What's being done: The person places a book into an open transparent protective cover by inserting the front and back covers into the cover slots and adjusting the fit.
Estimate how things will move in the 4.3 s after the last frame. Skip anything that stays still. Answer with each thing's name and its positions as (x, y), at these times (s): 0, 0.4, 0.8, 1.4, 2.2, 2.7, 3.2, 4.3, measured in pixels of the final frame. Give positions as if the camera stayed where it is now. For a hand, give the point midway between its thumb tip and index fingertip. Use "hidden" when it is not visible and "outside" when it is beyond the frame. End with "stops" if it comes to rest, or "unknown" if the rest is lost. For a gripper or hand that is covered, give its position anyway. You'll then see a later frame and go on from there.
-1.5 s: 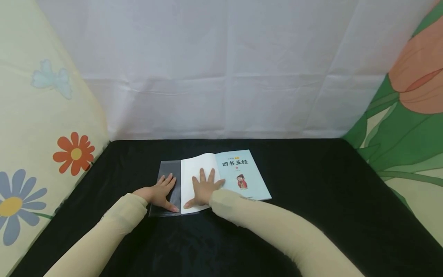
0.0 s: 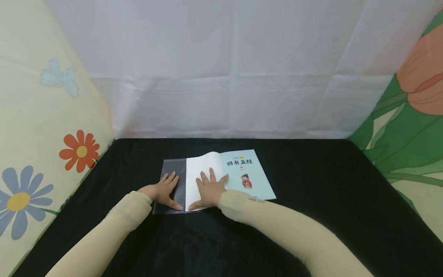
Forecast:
light blue paperback book: (227, 180) (233, 180) (229, 181) (224, 183) (221, 183) hidden hidden (213, 184)

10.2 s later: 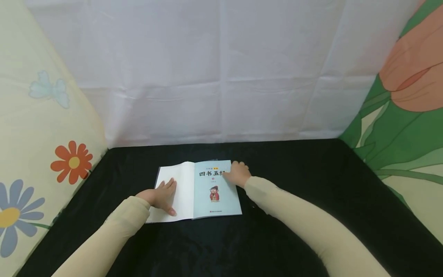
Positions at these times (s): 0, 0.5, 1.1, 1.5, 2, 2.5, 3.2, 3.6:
left hand: (185, 199) (185, 199) (185, 199) (186, 199) (185, 199) (194, 186) (210, 162) (208, 162)
right hand: (237, 169) (241, 169) (238, 169) (238, 169) (229, 160) (219, 154) (205, 155) (200, 157)

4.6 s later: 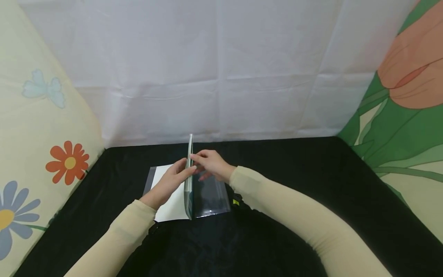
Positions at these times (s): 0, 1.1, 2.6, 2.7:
left hand: (202, 162) (193, 164) (162, 178) (162, 178)
right hand: (199, 159) (221, 166) (227, 176) (227, 177)

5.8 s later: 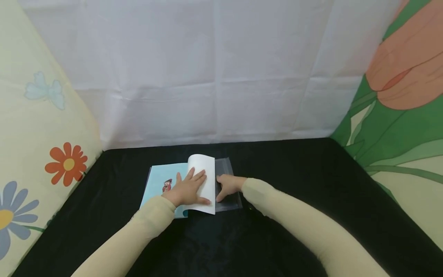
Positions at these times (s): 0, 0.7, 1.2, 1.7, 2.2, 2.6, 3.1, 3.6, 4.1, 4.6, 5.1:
left hand: (217, 189) (208, 188) (205, 192) unknown

